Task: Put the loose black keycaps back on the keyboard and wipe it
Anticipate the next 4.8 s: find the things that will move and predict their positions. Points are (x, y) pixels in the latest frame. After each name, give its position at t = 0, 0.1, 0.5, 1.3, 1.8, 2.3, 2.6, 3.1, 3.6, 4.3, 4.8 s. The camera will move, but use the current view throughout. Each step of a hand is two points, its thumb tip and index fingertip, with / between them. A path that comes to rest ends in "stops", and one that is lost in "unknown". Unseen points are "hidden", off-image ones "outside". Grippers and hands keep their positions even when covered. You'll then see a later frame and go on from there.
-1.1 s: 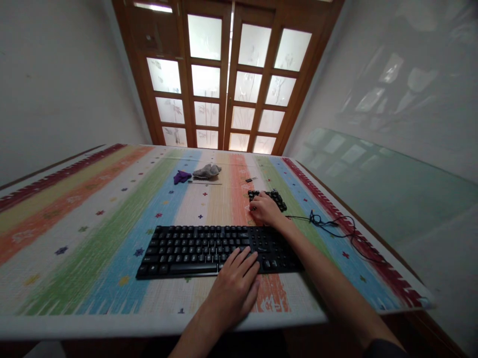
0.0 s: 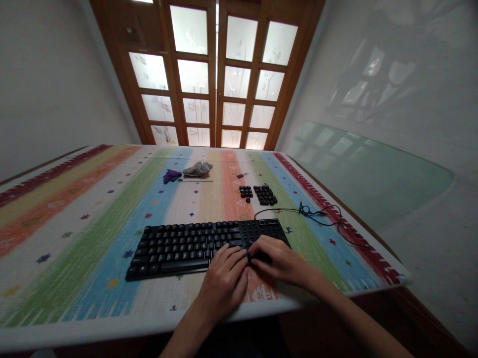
black keycap: (248, 200) (248, 200) (248, 200) (248, 200) (248, 201) (250, 216) (256, 244) (254, 248) (255, 250) hidden hidden
right hand: (254, 260)/(251, 258) (254, 259)/(251, 258) (253, 259)/(252, 260) (261, 240)/(255, 236) (250, 204)/(246, 202) (252, 218)/(251, 217) (259, 247)/(256, 246) (259, 250)/(256, 253) (257, 254)/(259, 260) (246, 194)/(244, 195) (242, 186)/(241, 189)

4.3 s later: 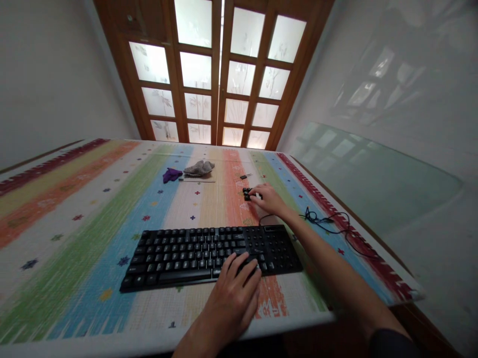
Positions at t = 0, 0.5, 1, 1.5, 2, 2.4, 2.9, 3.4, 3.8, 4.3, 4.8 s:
black keyboard: (211, 255) (211, 255) (211, 255) (211, 255) (211, 255) (214, 254) (214, 232) stops
black keycap: (244, 189) (245, 189) (245, 190) (244, 194) (249, 227) (247, 226) (245, 213) (244, 213) (244, 213) hidden hidden
left hand: (255, 288)/(265, 274) (255, 289)/(265, 274) (255, 290)/(265, 274) (256, 290)/(265, 274) (255, 281)/(257, 258) (251, 280)/(252, 253) (245, 255)/(248, 238) (240, 227)/(244, 218) (246, 225)/(246, 220) (250, 253)/(248, 214) (244, 258)/(246, 211)
right hand: (251, 197)/(248, 198) (246, 188)/(244, 191) (247, 189)/(242, 190) (245, 196)/(244, 193) (252, 230)/(251, 225) (249, 229)/(249, 225) (246, 215)/(246, 212) (245, 215)/(246, 211) (246, 216)/(244, 213) (247, 207)/(245, 206) (251, 189)/(247, 191)

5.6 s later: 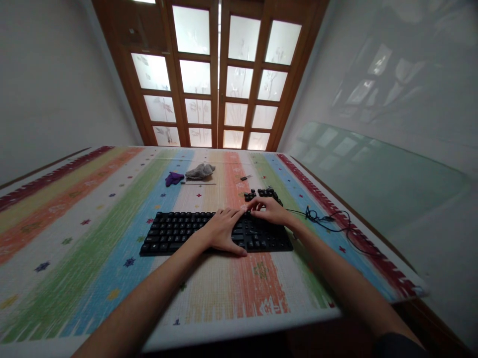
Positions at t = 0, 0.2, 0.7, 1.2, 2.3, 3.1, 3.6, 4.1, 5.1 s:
black keycap: (252, 191) (252, 191) (252, 191) (252, 191) (250, 192) (254, 210) (254, 212) (255, 212) hidden
left hand: (247, 257)/(248, 212) (246, 257)/(247, 213) (246, 257)/(249, 212) (255, 243)/(252, 214) (258, 246)/(252, 214) (257, 251)/(252, 214) stops
right hand: (251, 213)/(248, 211) (253, 216)/(248, 214) (254, 215)/(249, 214) (254, 217)/(249, 220) (253, 192)/(248, 193) (257, 212)/(254, 211) (258, 215)/(255, 215) (257, 215)/(256, 216) (245, 194)/(245, 195)

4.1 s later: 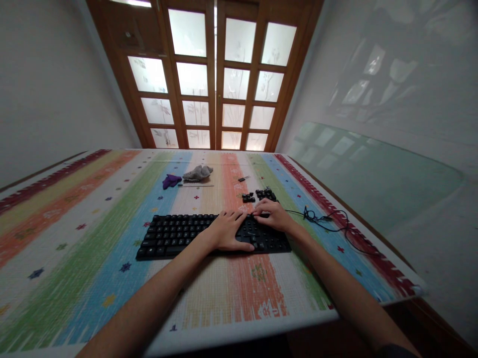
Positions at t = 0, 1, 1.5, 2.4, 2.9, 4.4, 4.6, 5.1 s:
black keycap: (244, 196) (244, 197) (241, 191) (243, 218) (243, 219) hidden hidden hidden
left hand: (255, 252)/(249, 215) (255, 252)/(249, 216) (255, 253)/(248, 215) (253, 243)/(248, 219) stops
right hand: (255, 216)/(254, 218) (243, 195)/(243, 196) (242, 195)/(241, 192) (246, 223)/(245, 221) (245, 222)/(246, 222) (250, 196)/(245, 198) (250, 196)/(245, 197) (256, 191)/(247, 188)

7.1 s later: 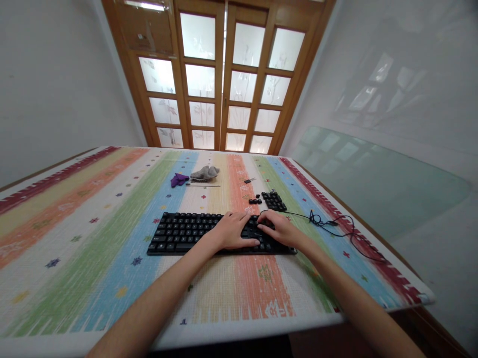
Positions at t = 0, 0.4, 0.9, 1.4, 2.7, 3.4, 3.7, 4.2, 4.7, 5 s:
right hand: (259, 225)/(258, 225) (259, 224)/(252, 222) (256, 224)/(250, 222) (257, 223)/(251, 223) (258, 223)/(253, 224) (260, 223)/(256, 222) (260, 223)/(255, 223) (256, 225)/(256, 230) (259, 195)/(258, 195) (255, 193)/(255, 193)

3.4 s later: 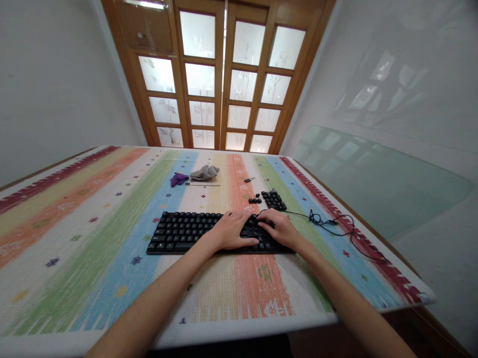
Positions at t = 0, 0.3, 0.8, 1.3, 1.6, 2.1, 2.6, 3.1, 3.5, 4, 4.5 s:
black keycap: (257, 195) (257, 195) (257, 195) (257, 195) (256, 193) (256, 192) (265, 217) (261, 221) stops
right hand: (260, 222)/(256, 222) (260, 223)/(255, 222) (256, 224)/(256, 229) (259, 195)/(258, 194) (255, 193)/(255, 193) (256, 195)/(253, 193) (264, 221)/(262, 216) (261, 224)/(259, 222) (260, 224)/(264, 227) stops

